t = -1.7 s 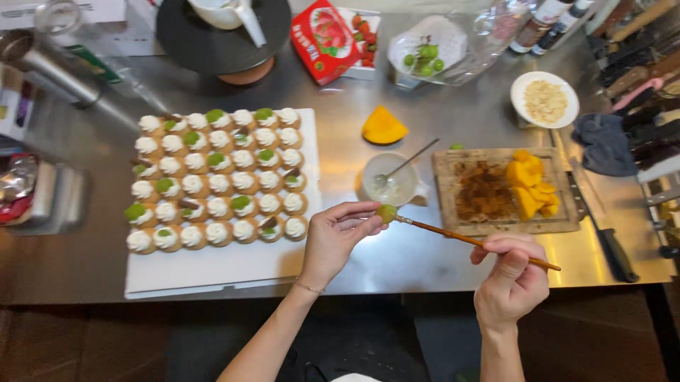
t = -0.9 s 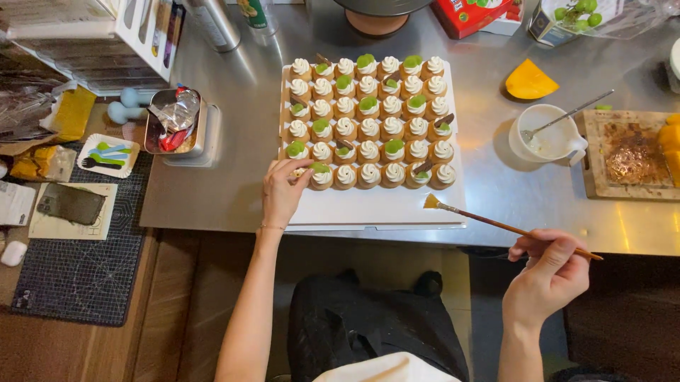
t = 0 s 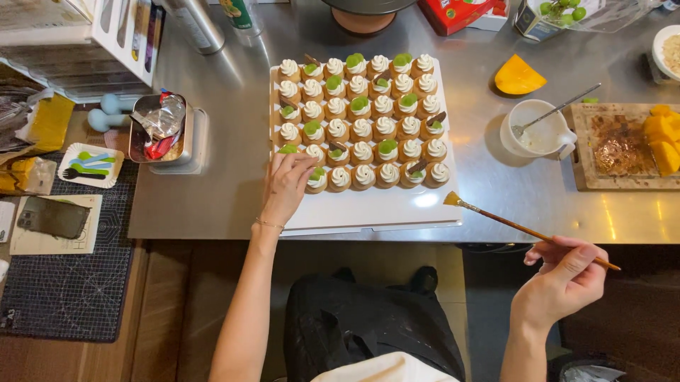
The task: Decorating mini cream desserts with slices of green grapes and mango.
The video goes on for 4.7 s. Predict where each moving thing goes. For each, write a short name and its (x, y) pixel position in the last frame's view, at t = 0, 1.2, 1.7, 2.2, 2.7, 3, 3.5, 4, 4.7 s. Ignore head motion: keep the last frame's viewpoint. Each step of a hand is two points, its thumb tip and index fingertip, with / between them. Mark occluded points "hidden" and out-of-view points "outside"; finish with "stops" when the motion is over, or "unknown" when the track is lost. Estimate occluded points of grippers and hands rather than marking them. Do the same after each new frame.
wooden-handled glazing brush: (531, 232) (603, 197) (578, 210) (592, 201) (550, 155) (538, 163) stops
large black-handled knife: outside outside outside outside outside outside outside outside (638, 189)
green grape piece: (590, 101) (590, 101) (590, 101) (590, 101) (590, 101) (594, 97) (600, 90) (653, 150) (616, 158)
left hand: (313, 171)/(317, 160) (203, 238)/(210, 207) (174, 241)/(164, 214) (271, 232)/(286, 191) (626, 164)/(622, 154) (635, 95)/(618, 87) (609, 94)/(594, 87) (652, 158)/(647, 145) (614, 165)/(615, 151)
right hand: (589, 249)/(558, 247) (647, 230)/(621, 213) (612, 249)/(593, 231) (624, 224)/(607, 214) (570, 185)/(576, 162) (653, 174)/(652, 162) outside outside (651, 229)/(656, 236)

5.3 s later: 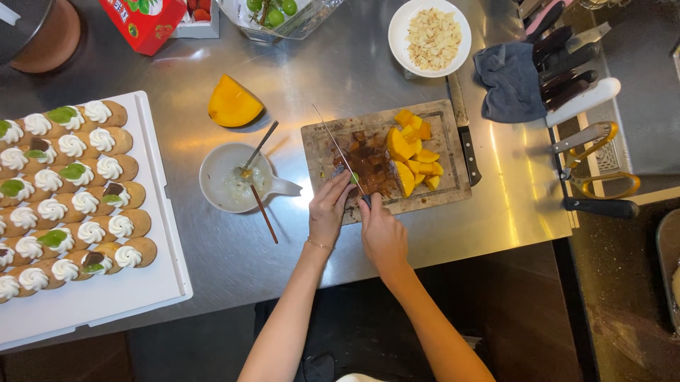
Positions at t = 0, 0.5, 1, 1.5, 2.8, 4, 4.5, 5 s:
wooden-handled glazing brush: (261, 207) (261, 207) (261, 207) (261, 207) (54, 355) (185, 346) (362, 339) (474, 310)
large black-handled knife: (350, 172) (360, 190) (380, 181) (367, 182) (390, 180) stops
green grape piece: (354, 178) (355, 178) (363, 179) hidden (7, 338) hidden (28, 277) (28, 277)
green grape slice: hidden hidden (340, 165) (321, 167) (321, 167) (321, 167) (321, 167) hidden
left hand: (350, 189)/(348, 174) (351, 187)/(346, 174) (344, 166)/(339, 154) (355, 200)/(351, 194) outside/(12, 327) (52, 262)/(48, 257) (123, 294)/(127, 270) (347, 154)/(349, 137)
right hand: (361, 205)/(373, 208) (368, 216)/(381, 221) (389, 224)/(402, 213) (388, 224)/(394, 210) outside outside/(198, 375) outside (522, 365)/(503, 344)

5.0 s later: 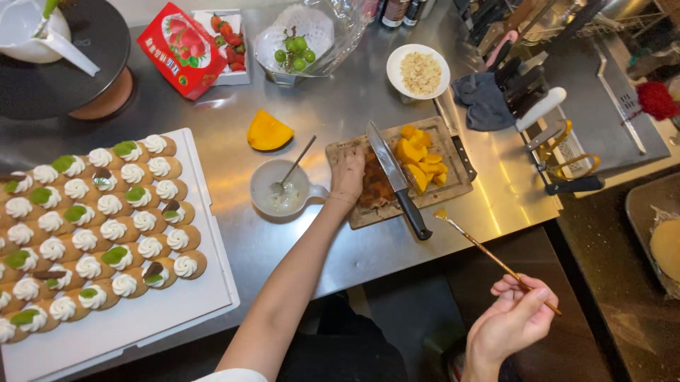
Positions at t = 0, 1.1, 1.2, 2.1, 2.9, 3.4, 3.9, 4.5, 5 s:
wooden-handled glazing brush: (497, 261) (183, 330) (172, 346) (237, 342) (304, 209) (309, 220) stops
green grape slice: hidden (114, 328) (90, 339) (109, 285) (100, 304) stops
left hand: (359, 168)/(360, 154) (105, 350)/(104, 324) (83, 358)/(81, 333) (101, 293)/(95, 287) outside (176, 332)/(188, 318) (388, 243)/(400, 238) (431, 209)/(430, 204) (413, 208)/(414, 204)
right hand: (547, 291)/(527, 282) (209, 328)/(213, 319) (192, 345)/(202, 333) (273, 353)/(275, 345) (329, 211)/(327, 208) (340, 227)/(357, 205) (425, 190)/(439, 180) (442, 202)/(447, 195) (458, 184)/(463, 173)

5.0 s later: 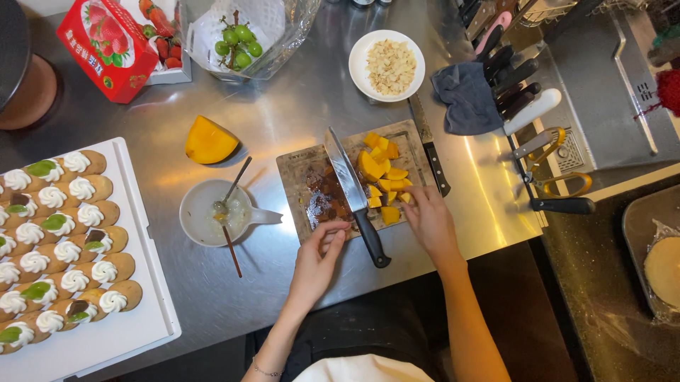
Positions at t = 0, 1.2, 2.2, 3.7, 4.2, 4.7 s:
wooden-handled glazing brush: (231, 246) (231, 246) (13, 366) (228, 218) stops
small mango slice: (406, 197) (139, 314) outside outside outside outside
left hand: (343, 235)/(348, 227) (142, 328)/(138, 305) outside/(9, 351) outside outside outside
right hand: (407, 201)/(413, 189) (252, 286)/(254, 247) (7, 366)/(55, 354) outside outside outside

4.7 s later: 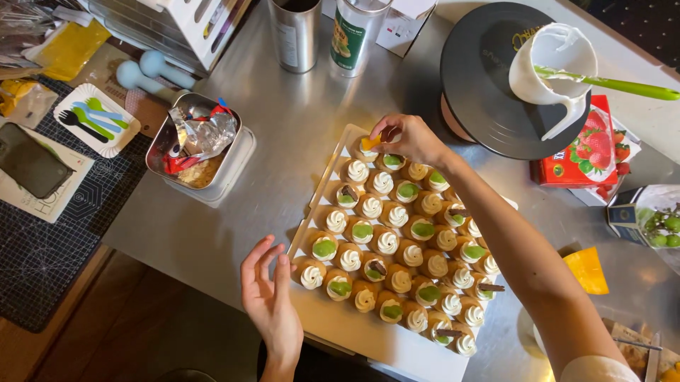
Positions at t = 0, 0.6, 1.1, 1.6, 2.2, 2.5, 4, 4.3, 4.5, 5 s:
wooden-handled glazing brush: (633, 343) (633, 343) (633, 343) (633, 343) (633, 343) (633, 343) (633, 343) outside outside outside
left hand: (284, 259)/(270, 243) (280, 267)/(270, 251) (409, 272)/(431, 262) outside outside outside outside outside/(563, 379) outside/(564, 367) outside/(595, 374)
right hand: (376, 150)/(374, 138) (398, 134)/(405, 104) outside outside outside outside outside outside outside outside

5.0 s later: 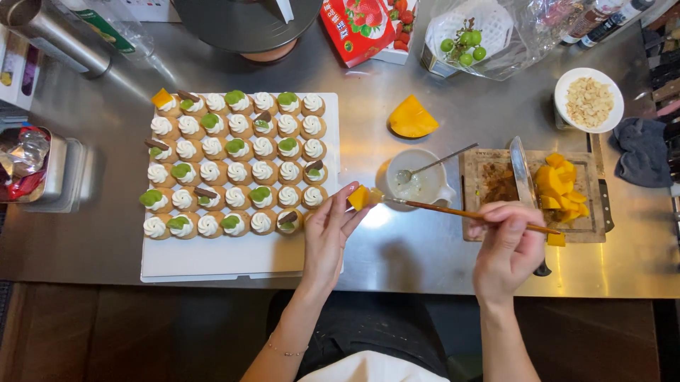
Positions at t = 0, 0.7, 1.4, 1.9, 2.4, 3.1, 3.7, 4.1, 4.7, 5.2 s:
wooden-handled glazing brush: (467, 214) (479, 214) (476, 191) (452, 194) stops
small mango chunk: (556, 239) (556, 239) (556, 239) (556, 239) (556, 239) (556, 239) (556, 239) (556, 239) (556, 239) (553, 224)
small mango slice: (360, 197) (364, 199) (347, 193) (276, 184) (239, 99) (262, 97) stops
left hand: (336, 196)/(357, 186) (370, 210)/(362, 186) (344, 200)/(348, 185) (277, 196)/(280, 171) (233, 112)/(229, 86) (156, 152)/(141, 137) (143, 163)/(136, 149) (144, 161)/(158, 141) (447, 195)/(456, 185) (561, 212)/(559, 196)
right hand: (517, 220)/(496, 220) (517, 218)/(496, 212) (526, 199)/(505, 198) (350, 188)/(347, 168) (252, 109)/(252, 94) (269, 104)/(269, 96) (262, 95)/(260, 68) (522, 175)/(508, 162) (567, 235)/(588, 223) (556, 230)/(577, 228)

